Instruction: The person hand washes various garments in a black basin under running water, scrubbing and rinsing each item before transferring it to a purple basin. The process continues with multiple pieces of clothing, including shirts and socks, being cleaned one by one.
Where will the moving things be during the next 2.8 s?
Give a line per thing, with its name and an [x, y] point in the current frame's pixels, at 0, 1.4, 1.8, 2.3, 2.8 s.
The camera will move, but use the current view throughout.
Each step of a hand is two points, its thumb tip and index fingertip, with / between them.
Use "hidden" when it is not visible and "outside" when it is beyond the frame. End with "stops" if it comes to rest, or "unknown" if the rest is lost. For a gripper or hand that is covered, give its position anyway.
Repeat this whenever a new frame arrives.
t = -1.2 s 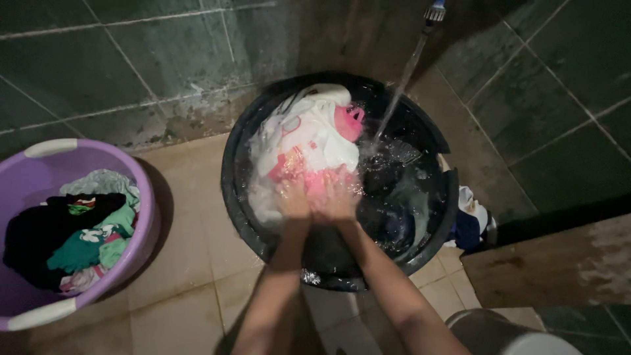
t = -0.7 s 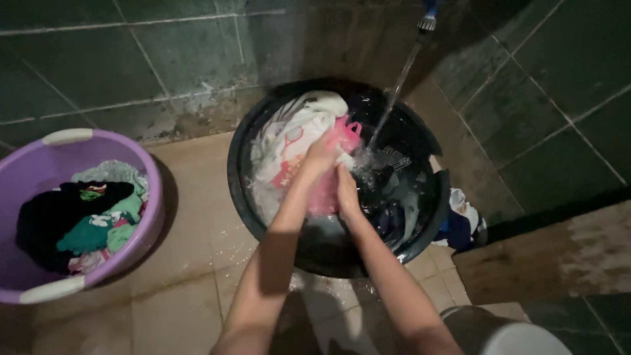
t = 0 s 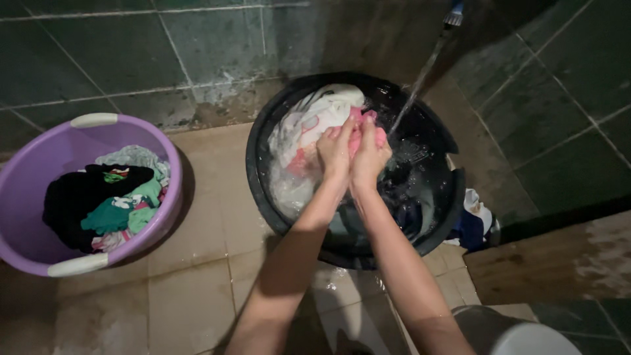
salmon pink garment: [356, 136] [103, 185] stops
white shirt with pink print: [308, 136] [315, 153] [353, 148] [350, 184] [345, 187]
left hand: [350, 122]/[351, 131] [247, 146]/[245, 135] [322, 157]/[321, 149] [327, 161]/[321, 161] [305, 159]/[308, 156]
right hand: [368, 123]/[361, 132] [305, 196]/[295, 183] [385, 111]/[382, 112] [394, 139]/[396, 136] [374, 190]/[375, 183]

